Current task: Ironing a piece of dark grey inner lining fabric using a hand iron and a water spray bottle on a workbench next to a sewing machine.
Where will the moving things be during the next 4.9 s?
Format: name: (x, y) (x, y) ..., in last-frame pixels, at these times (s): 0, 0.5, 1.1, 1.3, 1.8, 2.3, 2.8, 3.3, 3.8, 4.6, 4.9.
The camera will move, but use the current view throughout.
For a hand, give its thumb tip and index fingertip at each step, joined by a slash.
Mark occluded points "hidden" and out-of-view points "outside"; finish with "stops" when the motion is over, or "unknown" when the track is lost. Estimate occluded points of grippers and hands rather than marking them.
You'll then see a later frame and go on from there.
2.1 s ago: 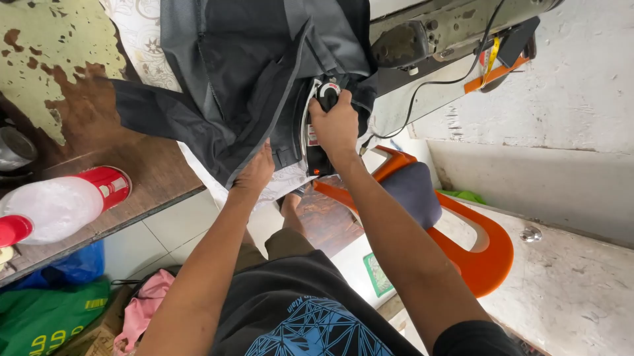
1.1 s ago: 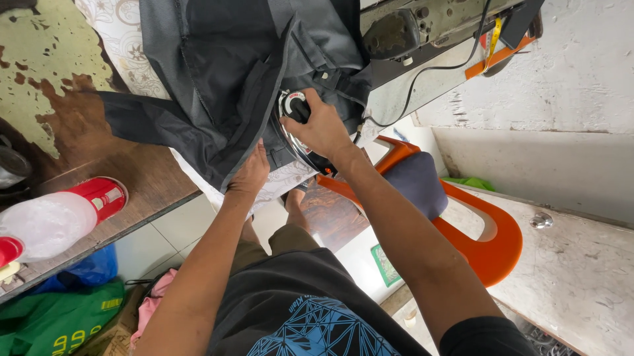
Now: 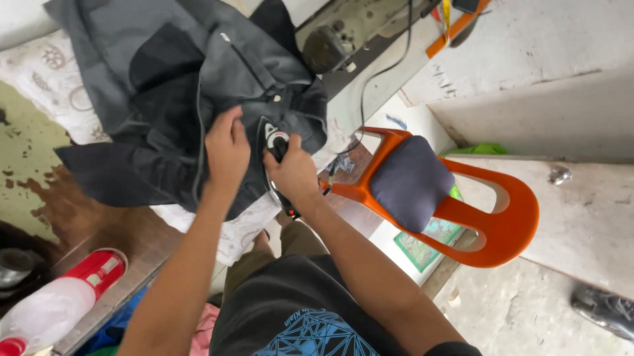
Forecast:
black and chrome iron: (281, 168) (286, 164) (284, 161) (283, 159) (285, 158) (277, 147) (266, 148) (261, 167) (257, 160) (256, 162) (263, 173)
dark grey trousers: (183, 109) (197, 86) (188, 81) (185, 79) (187, 73) (185, 70) (177, 65) (192, 126) (200, 135) (195, 131) (198, 128)
left hand: (236, 120)/(240, 108) (303, 109)/(322, 103) (304, 98)/(308, 102) (295, 100)/(307, 101) (294, 90)/(318, 99) (296, 85)/(317, 93) (297, 94)/(307, 74) (211, 210)/(154, 209) (202, 222)/(177, 217) stops
right hand: (265, 152)/(288, 143) (266, 154)/(288, 143) (270, 159)/(294, 152) (271, 155)/(295, 148) (274, 141)/(298, 143) (264, 135)/(288, 134) (245, 138)/(270, 125) (235, 171)/(246, 143) (233, 153)/(250, 127) (233, 155)/(252, 132) (241, 169)/(257, 145)

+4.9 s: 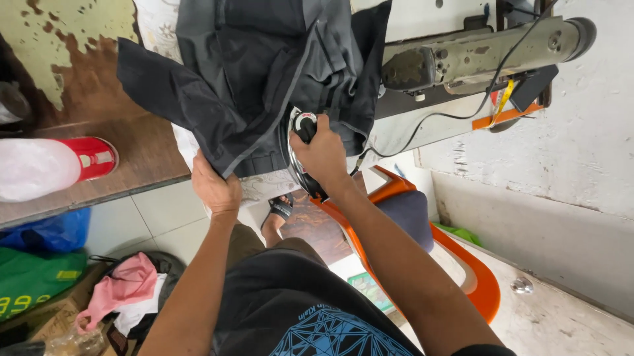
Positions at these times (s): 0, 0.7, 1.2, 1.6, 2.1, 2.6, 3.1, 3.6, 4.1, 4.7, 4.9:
black and chrome iron: (307, 150) (315, 132) (318, 132) (306, 161) (317, 138) (309, 145) (329, 162) (312, 179) (438, 163) (443, 136) (443, 136)
dark grey trousers: (267, 79) (266, 82) (263, 83) (262, 73) (255, 77) (257, 77) (262, 71) (263, 68) (295, 82) (303, 88) (285, 82)
left hand: (219, 167)/(205, 147) (220, 167)/(204, 148) (219, 168)/(204, 147) (223, 174)/(205, 150) (223, 173)/(204, 153) (223, 173)/(205, 155) (225, 171)/(208, 153) (226, 172)/(207, 153) (251, 155)/(248, 116) (186, 162)/(179, 124) (238, 147)/(228, 118)
right hand: (292, 135)/(313, 122) (302, 110)/(325, 107) (308, 106)/(331, 104) (294, 144)/(313, 138) (311, 111)/(334, 115) (297, 122)/(320, 118) (321, 138)/(346, 140) (297, 172)/(316, 157) (450, 189)/(469, 174) (382, 194)/(379, 192) (298, 178)/(281, 191)

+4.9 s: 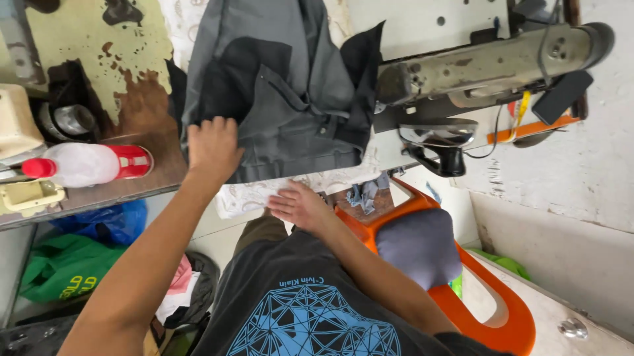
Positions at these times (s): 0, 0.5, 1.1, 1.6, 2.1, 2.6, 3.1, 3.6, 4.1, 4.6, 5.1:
dark grey trousers: (272, 94) outside (261, 99) (267, 85) (254, 86) (240, 105) (240, 105) (264, 92) (268, 99) stops
plastic bottle with red cap and label: (89, 164) (89, 164) (89, 164) (89, 164) (89, 164) (89, 164) (136, 188) (315, 221) (314, 192) (313, 223) (276, 190)
left hand: (239, 152)/(230, 126) outside (246, 190)/(242, 192) (266, 155)/(264, 151) (223, 112)/(227, 119) (123, 197)/(61, 217) (143, 208)/(76, 179) (278, 128)/(278, 121) (268, 77)/(268, 81) (263, 78)/(261, 82) (250, 76)/(250, 75)
right hand: (288, 180)/(278, 193) outside (345, 170)/(358, 180) (292, 89)/(306, 56) (267, 128)/(294, 112) (227, 180)/(236, 155) (147, 243)/(156, 174) (277, 229)/(311, 222) (297, 198)/(309, 200) (295, 228)/(318, 218) (260, 201)/(284, 192)

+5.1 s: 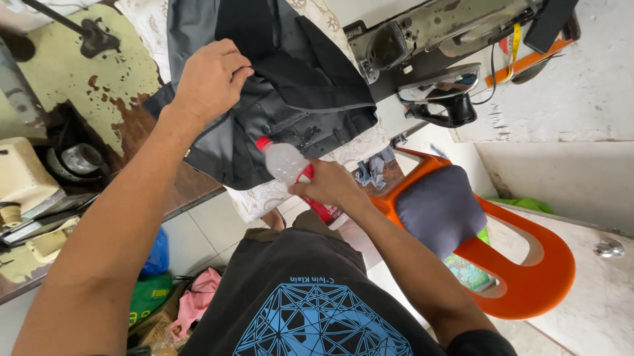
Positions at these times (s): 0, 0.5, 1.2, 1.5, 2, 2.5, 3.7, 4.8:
black and chrome iron: (441, 95) (441, 95) (441, 95) (441, 95) (441, 95) (441, 95) (333, 161) (316, 143)
dark grey trousers: (266, 89) (261, 89) (259, 96) (254, 96) (256, 92) (256, 92) (260, 97) (247, 93)
plastic bottle with red cap and label: (299, 178) (300, 194) (310, 231) (315, 230) (181, 196) (125, 188) (108, 192) (108, 192)
left hand: (249, 68)/(248, 68) (240, 74)/(239, 74) (248, 92)/(246, 93) (246, 99)/(244, 80) (216, 214)/(166, 189) (145, 174)/(106, 198) (282, 61)/(276, 48) (288, 149)/(274, 122)
right hand: (289, 190)/(308, 177) (291, 206)/(309, 186) (300, 248)/(316, 211) (300, 246)/(324, 215) (183, 235)/(193, 180) (415, 156)/(447, 148) (317, 165)/(331, 138) (290, 131)/(308, 116)

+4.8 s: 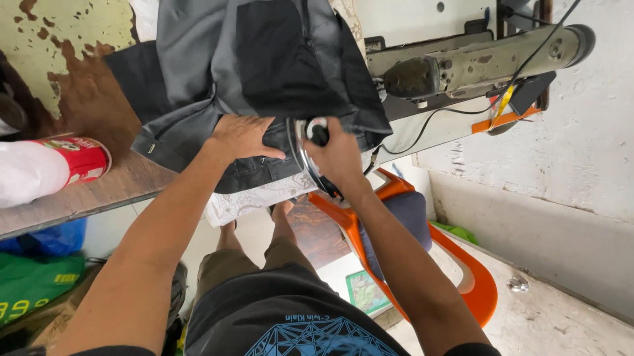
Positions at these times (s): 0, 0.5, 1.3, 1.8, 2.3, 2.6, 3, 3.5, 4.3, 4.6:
black and chrome iron: (317, 155) (296, 148) (299, 143) (291, 146) (291, 141) (297, 164) (294, 153) (290, 160) (288, 152) (288, 147)
dark grey trousers: (258, 84) (257, 83) (247, 78) (259, 92) (258, 89) (258, 88) (256, 93) (255, 94) (255, 96) (249, 100)
left hand: (287, 157)/(273, 120) (240, 178)/(232, 161) (222, 166)/(216, 179) (226, 172)/(217, 177) (225, 174)/(217, 175) (225, 173)/(217, 174) (226, 175)/(220, 176) (229, 174)/(219, 177) (228, 176)/(218, 173) (150, 168)/(193, 147)
right hand: (298, 140)/(319, 127) (273, 144)/(288, 122) (280, 126)/(299, 114) (264, 137)/(282, 117) (269, 127)/(290, 112) (273, 152)/(295, 137) (263, 144)/(288, 129) (269, 153)/(290, 133) (264, 142)/(284, 124) (262, 134)/(284, 118)

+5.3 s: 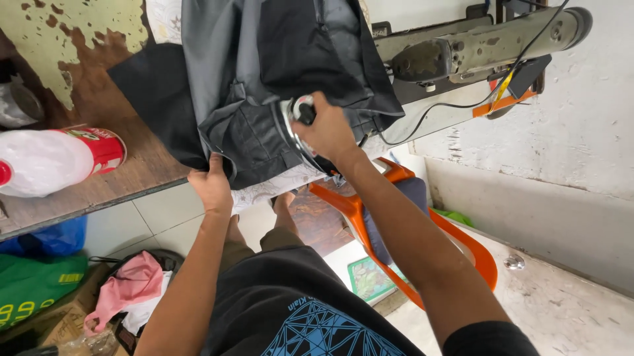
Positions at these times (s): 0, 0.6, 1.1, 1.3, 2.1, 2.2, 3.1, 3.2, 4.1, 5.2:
black and chrome iron: (311, 134) (302, 125) (295, 134) (301, 147) (319, 137) (322, 144) (322, 138) (323, 139) (304, 138) (302, 139)
left hand: (216, 158)/(219, 159) (215, 158)/(217, 155) (214, 156)/(217, 150) (216, 157)/(220, 153) (216, 157)/(224, 160) (217, 157)/(223, 158) (216, 155)/(220, 154) (217, 156)/(220, 155) (216, 157)/(219, 154) (216, 153)/(219, 172)
right hand: (289, 125)/(307, 105) (280, 107)/(299, 93) (273, 134)/(285, 110) (284, 148)/(298, 125) (307, 109)/(331, 108) (310, 115)/(332, 114) (319, 99)/(340, 106) (320, 100)/(340, 107) (279, 134)/(297, 115) (283, 129)/(301, 120)

